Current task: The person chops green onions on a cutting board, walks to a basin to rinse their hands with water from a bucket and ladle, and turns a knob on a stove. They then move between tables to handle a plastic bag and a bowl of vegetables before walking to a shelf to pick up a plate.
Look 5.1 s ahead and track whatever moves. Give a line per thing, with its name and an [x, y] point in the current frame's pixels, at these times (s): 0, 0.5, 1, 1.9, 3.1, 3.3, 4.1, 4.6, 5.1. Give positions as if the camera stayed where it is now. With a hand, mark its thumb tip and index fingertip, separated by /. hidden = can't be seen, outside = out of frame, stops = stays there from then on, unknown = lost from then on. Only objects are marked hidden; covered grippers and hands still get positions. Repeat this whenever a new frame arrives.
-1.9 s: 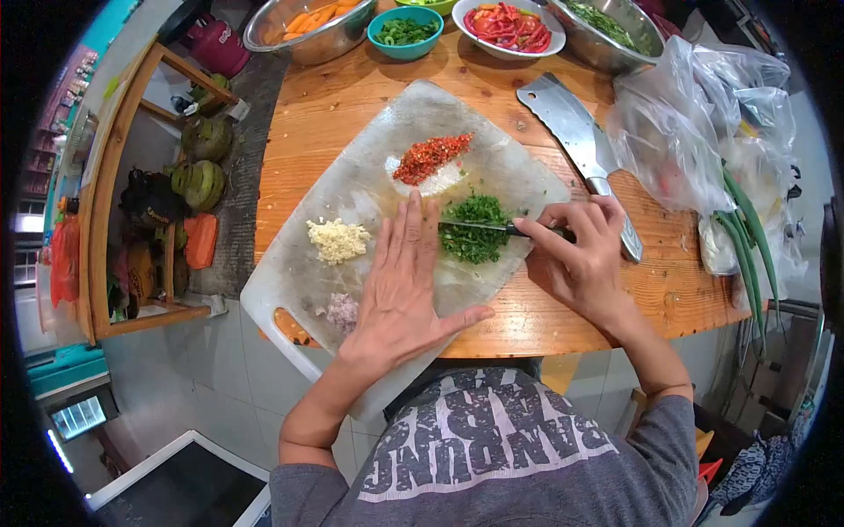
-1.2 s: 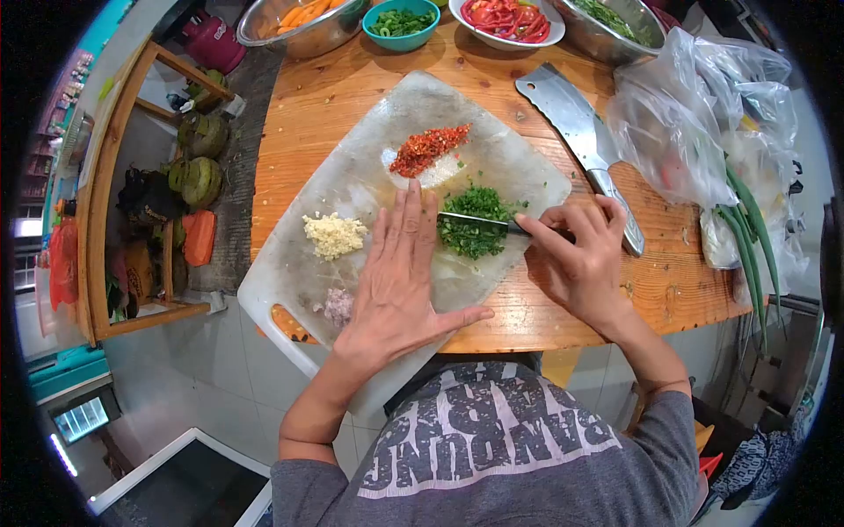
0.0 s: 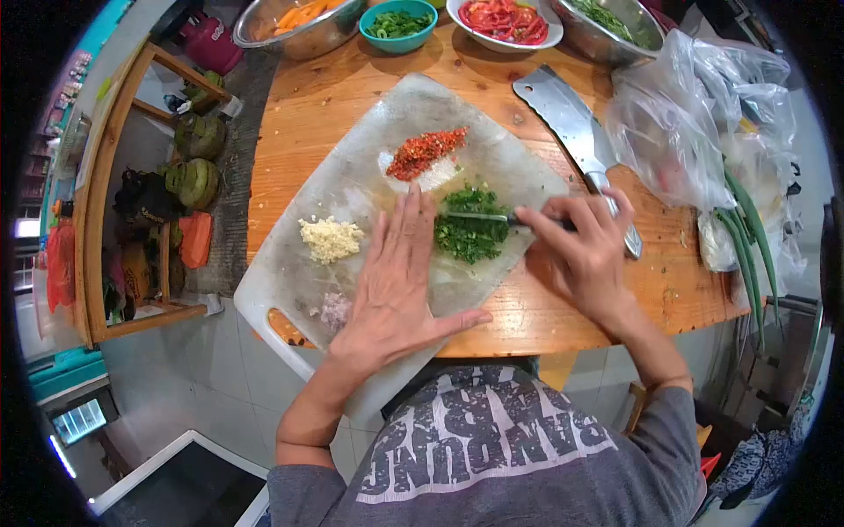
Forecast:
black-handled kitchen knife: [505, 219] [501, 230] [506, 208] [509, 174] [507, 188] [507, 211] [507, 201] [509, 192] [504, 218]
right hand: [548, 244]/[527, 214] [539, 263]/[523, 233] [550, 230]/[529, 199] [551, 176]/[533, 158] [556, 201]/[536, 180] [557, 241]/[540, 206] [560, 223]/[538, 192] [551, 211]/[533, 183] [546, 253]/[530, 223]

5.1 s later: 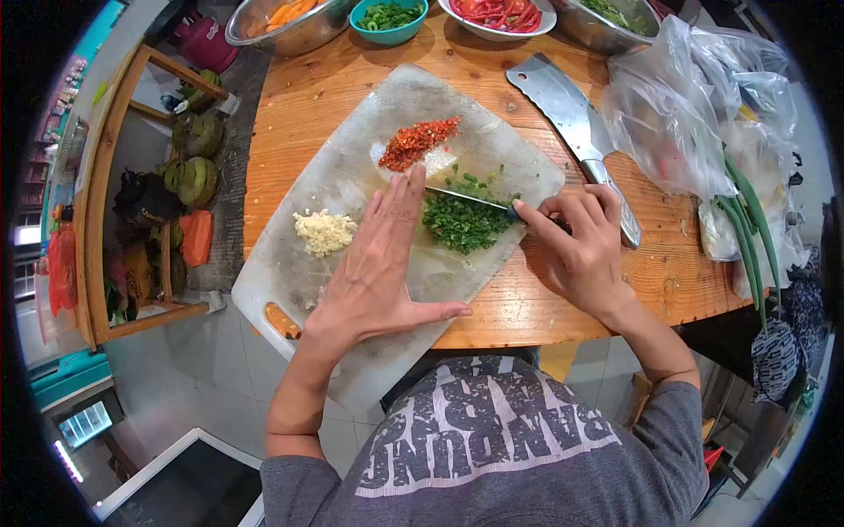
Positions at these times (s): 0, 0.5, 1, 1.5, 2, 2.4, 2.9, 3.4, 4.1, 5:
black-handled kitchen knife: [498, 207] [493, 226] [485, 233] [493, 219] [495, 197] [480, 246] [499, 232] [502, 206] [487, 229] [505, 211]
left hand: [464, 310]/[414, 164] [458, 316]/[399, 162] [454, 310]/[391, 156] [457, 313]/[395, 155] [461, 305]/[396, 149] [439, 338]/[367, 159] [451, 324]/[399, 164] [454, 302]/[389, 135] [445, 296]/[387, 143] [449, 320]/[390, 159]
right hand: [542, 242]/[524, 211] [532, 260]/[517, 228] [524, 269]/[510, 235] [538, 248]/[522, 220] [547, 222]/[523, 194] [529, 284]/[517, 249] [547, 264]/[532, 230] [555, 237]/[539, 205] [527, 266]/[514, 234] [558, 229]/[535, 205]

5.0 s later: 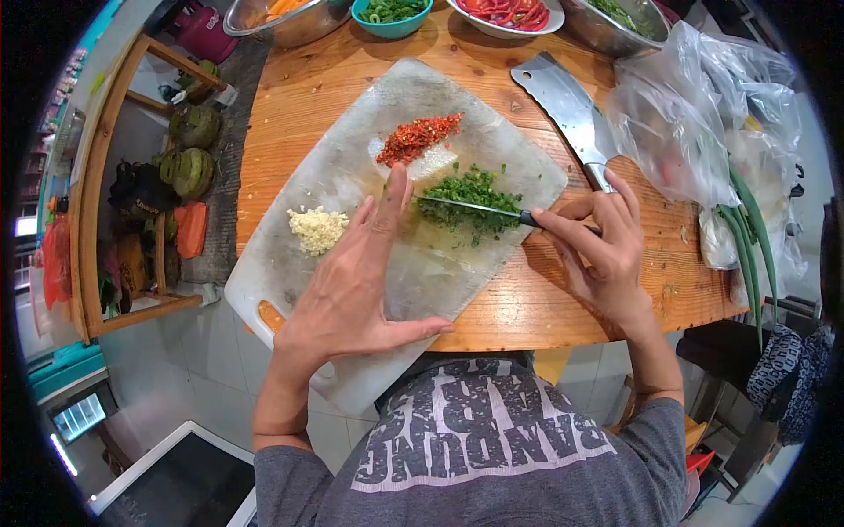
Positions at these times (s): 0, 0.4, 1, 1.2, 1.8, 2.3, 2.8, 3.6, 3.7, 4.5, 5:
black-handled kitchen knife: [506, 213] [498, 216] [499, 218] [509, 208] [516, 202] [540, 187] [563, 176] [573, 190] [578, 189] [516, 211] [509, 220]
left hand: [446, 325]/[390, 158] [449, 310]/[398, 158] [447, 307]/[392, 150] [445, 308]/[391, 150] [436, 292]/[386, 154] [424, 271]/[389, 156] [384, 245]/[389, 163] [390, 247]/[392, 165] unknown
right hand: [559, 234]/[538, 210] [545, 244]/[528, 220] [545, 249]/[542, 220] [562, 230]/[557, 201] [568, 230]/[563, 203] [585, 217]/[583, 195] [603, 205]/[599, 181] [610, 227]/[606, 197] [616, 232]/[614, 204] [562, 241]/[552, 217] [557, 245]/[543, 225]

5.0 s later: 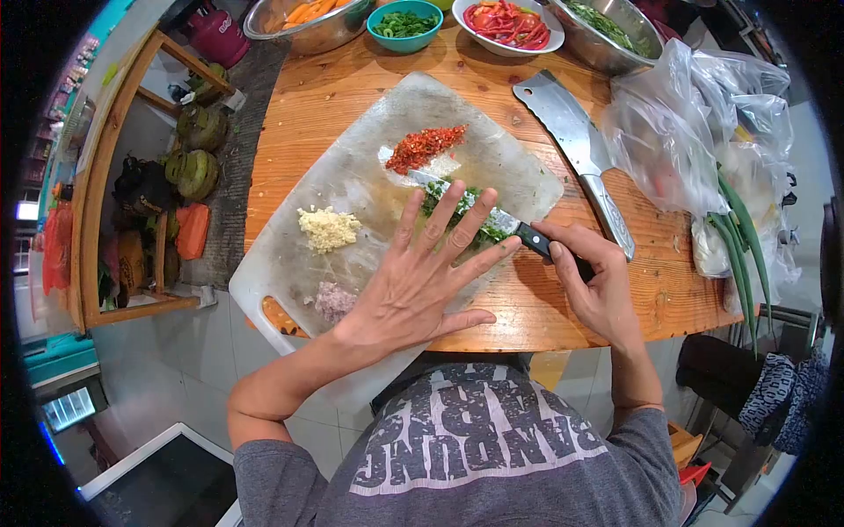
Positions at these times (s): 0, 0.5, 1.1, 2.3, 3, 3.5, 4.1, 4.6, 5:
black-handled kitchen knife: [509, 224] [512, 231] [559, 231] [521, 233] [550, 222] [525, 220] [512, 206] [507, 205] [566, 215]
left hand: [482, 319]/[517, 243] [483, 309]/[505, 223] [482, 296]/[463, 193] [491, 308]/[487, 202] [447, 235]/[460, 206] [467, 227]/[489, 202] [472, 262]/[504, 230] [480, 264]/[503, 235] [428, 269]/[428, 254]
right hand: [554, 247]/[541, 229] [556, 257]/[545, 234] [607, 264]/[598, 238] [574, 270]/[567, 248] [602, 247]/[592, 231] [574, 241]/[562, 226] [562, 230]/[553, 212] [558, 235]/[552, 207] [613, 198]/[598, 183]

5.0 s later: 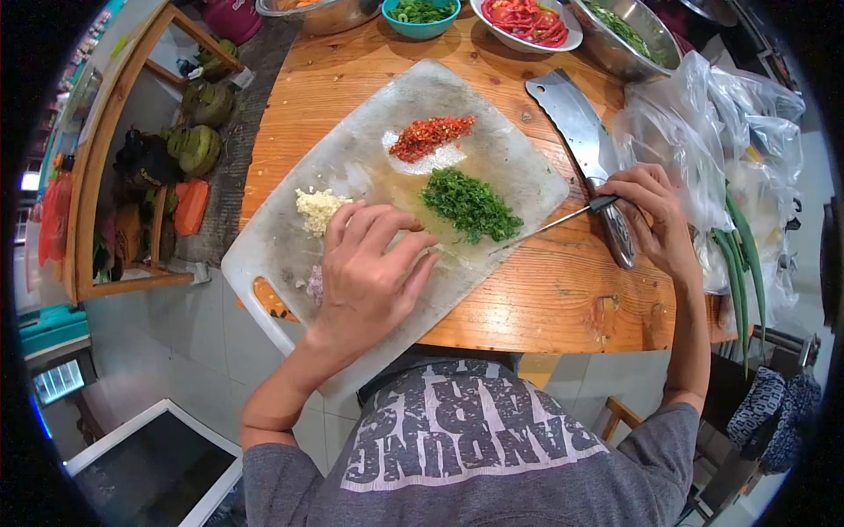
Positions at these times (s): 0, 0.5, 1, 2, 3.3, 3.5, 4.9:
black-handled kitchen knife: [571, 216] [527, 188] [501, 145] [505, 204] [509, 203] [508, 203] [510, 225]
pile of chopped green onions: [471, 204] [461, 199] [471, 222] stops
white plastic cutting board: [392, 215] [386, 211] [383, 211] [413, 215] stops
left hand: [426, 260]/[427, 245] [448, 325]/[430, 289] [417, 330]/[417, 305] [479, 309]/[442, 217] [487, 320]/[437, 202] [489, 325]/[435, 205] unknown
right hand: [619, 204]/[606, 187] [578, 166]/[558, 152] [560, 141]/[537, 120] [562, 204]/[542, 184] [564, 211]/[539, 185] [561, 211]/[538, 186] [564, 248]/[540, 211]

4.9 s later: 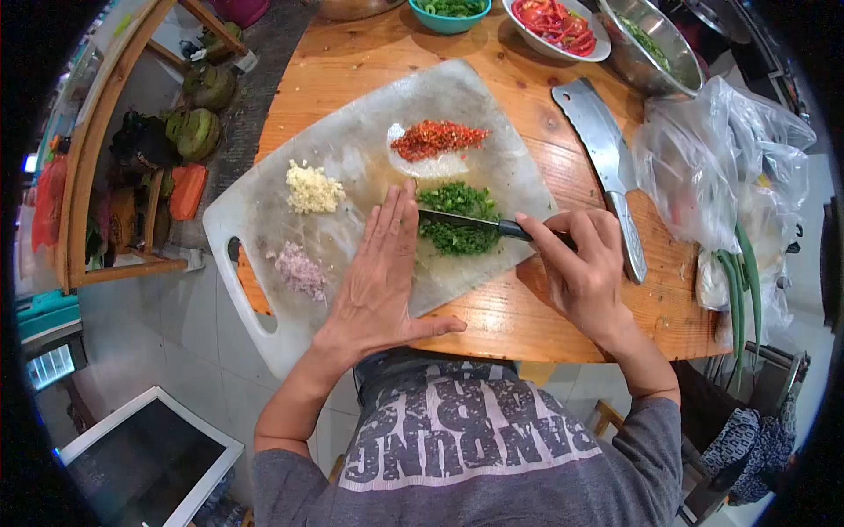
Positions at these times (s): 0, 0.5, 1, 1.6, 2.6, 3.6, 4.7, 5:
black-handled kitchen knife: [488, 225] [480, 215] [484, 198] [493, 227] [498, 216] [489, 253] [491, 215] [492, 185]
right hand: [544, 255]/[525, 212] [532, 248]/[514, 202] [541, 230]/[517, 187] [545, 267]/[528, 222] [553, 260]/[536, 216] [540, 284]/[527, 247] [544, 255]/[521, 210] [552, 205]/[529, 170]

